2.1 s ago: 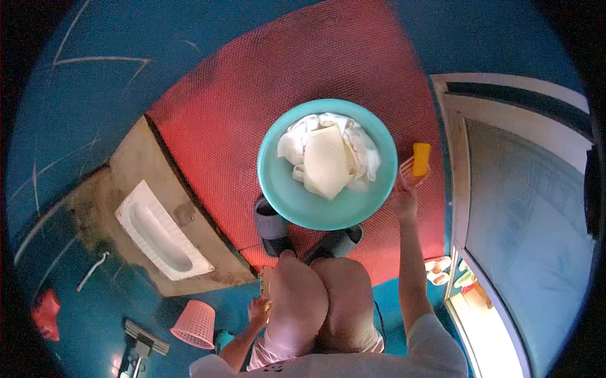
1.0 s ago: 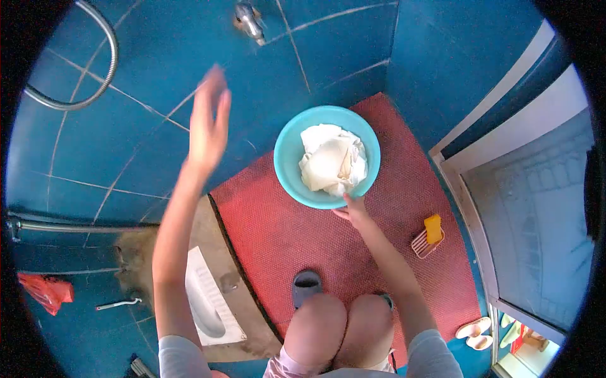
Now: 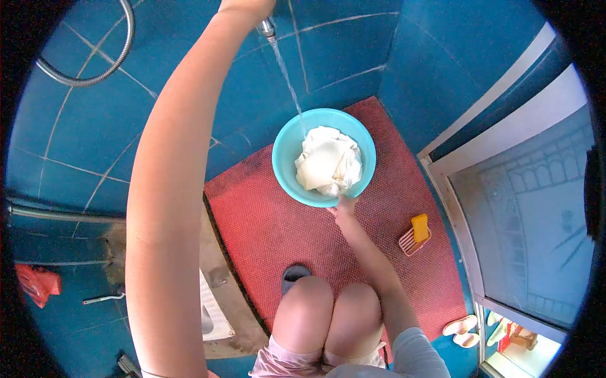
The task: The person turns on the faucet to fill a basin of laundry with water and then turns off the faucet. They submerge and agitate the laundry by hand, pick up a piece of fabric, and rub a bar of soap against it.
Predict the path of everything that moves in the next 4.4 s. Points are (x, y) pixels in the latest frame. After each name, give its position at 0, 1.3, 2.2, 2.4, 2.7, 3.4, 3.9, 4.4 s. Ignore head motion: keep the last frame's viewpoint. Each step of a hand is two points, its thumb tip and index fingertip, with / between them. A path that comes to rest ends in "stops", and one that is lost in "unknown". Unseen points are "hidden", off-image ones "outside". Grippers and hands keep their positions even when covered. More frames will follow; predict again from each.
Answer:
left hand: outside (252, 294)/(248, 288) (228, 316)/(224, 303) (222, 324)/(210, 307) (264, 356)/(251, 346) (262, 337)/(256, 327) (249, 347)/(246, 341) (295, 279)/(294, 259)
right hand: (340, 192)/(351, 188) (416, 317)/(413, 318) (383, 288)/(377, 281) (357, 249)/(353, 242) (336, 190)/(352, 186) (332, 204)/(350, 197) (363, 270)/(358, 271) (316, 64)/(316, 61)

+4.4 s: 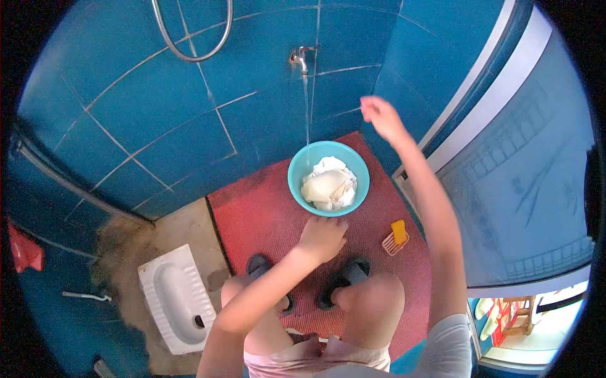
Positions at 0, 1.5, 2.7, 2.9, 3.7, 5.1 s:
left hand: (341, 243)/(339, 229) (336, 254)/(335, 239) (342, 257)/(342, 246) (341, 256)/(341, 246) (339, 266)/(341, 254) (333, 265)/(332, 251)
right hand: (362, 106)/(359, 104) (319, 38)/(323, 39) (322, 42)/(323, 39) (320, 43)/(324, 40) (358, 200)/(362, 201) (341, 235)/(344, 227)

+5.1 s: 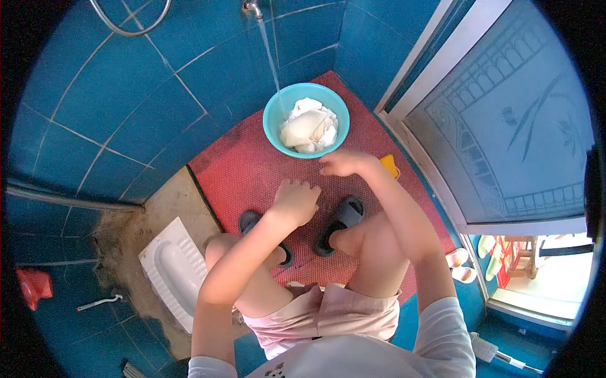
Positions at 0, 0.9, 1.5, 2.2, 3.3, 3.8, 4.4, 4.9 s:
left hand: (315, 207)/(312, 192) (282, 188)/(278, 171) (279, 196)/(275, 179) (274, 193)/(270, 176) (264, 178)/(258, 166) (264, 177)/(260, 163) (268, 177)/(264, 165) (272, 181)/(265, 173)
right hand: (322, 175)/(324, 166) (331, 174)/(331, 162) (332, 174)/(331, 158) (328, 190)/(330, 180) outside outside outside outside

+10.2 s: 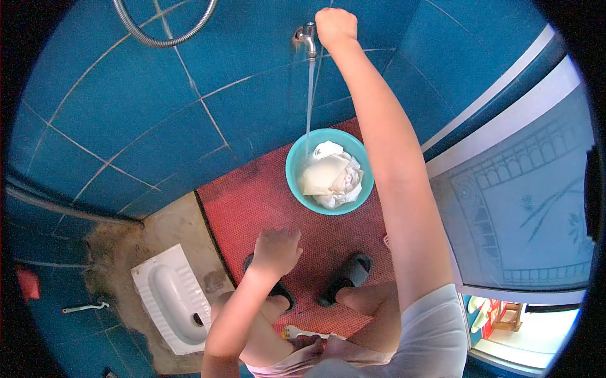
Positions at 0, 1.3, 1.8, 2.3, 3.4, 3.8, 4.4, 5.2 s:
left hand: (300, 250)/(294, 238) (304, 253)/(297, 241) (305, 253)/(298, 241) (304, 253)/(297, 241) (306, 254)/(300, 240) (305, 253)/(299, 241) (298, 250)/(292, 236) (294, 266)/(294, 248)
right hand: (327, 21)/(328, 19) (325, 30)/(321, 23) (327, 30)/(322, 21) (327, 30)/(323, 22) (322, 33)/(321, 27) (322, 37)/(320, 29) (316, 41)/(315, 31) (341, 210)/(334, 209)

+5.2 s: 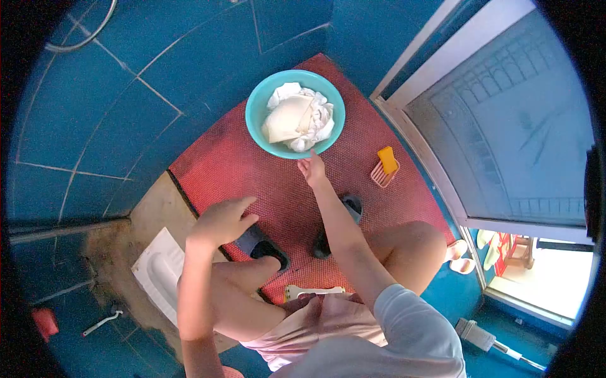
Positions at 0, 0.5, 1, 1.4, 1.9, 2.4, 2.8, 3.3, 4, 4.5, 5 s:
turquoise plastic basin: (295, 114) (304, 153) (311, 192) (313, 196) (313, 195) (316, 196) (315, 201) (319, 215) (320, 221) stops
bundle of white laundry: (298, 117) (298, 117) (298, 117) (298, 117) (298, 117) (298, 117) (298, 117) (298, 117) (318, 215) stops
left hand: (254, 218)/(252, 197) (261, 234)/(260, 220) (302, 254)/(300, 243) (331, 299)/(328, 288) (305, 298)/(306, 294) (303, 280)/(302, 273) (312, 252)/(311, 247) (321, 268)/(320, 261) (314, 216)/(320, 202) (322, 202)/(306, 188) (319, 201)/(318, 192)
right hand: (314, 149)/(307, 150) (333, 184)/(330, 186) (352, 213)/(351, 213) (351, 216)/(355, 215) (350, 217)/(364, 206) (350, 219)/(366, 208) (343, 225)/(362, 214) (348, 231)/(363, 222) (314, 236)/(328, 205) (315, 236)/(328, 205) (324, 204)/(331, 189)

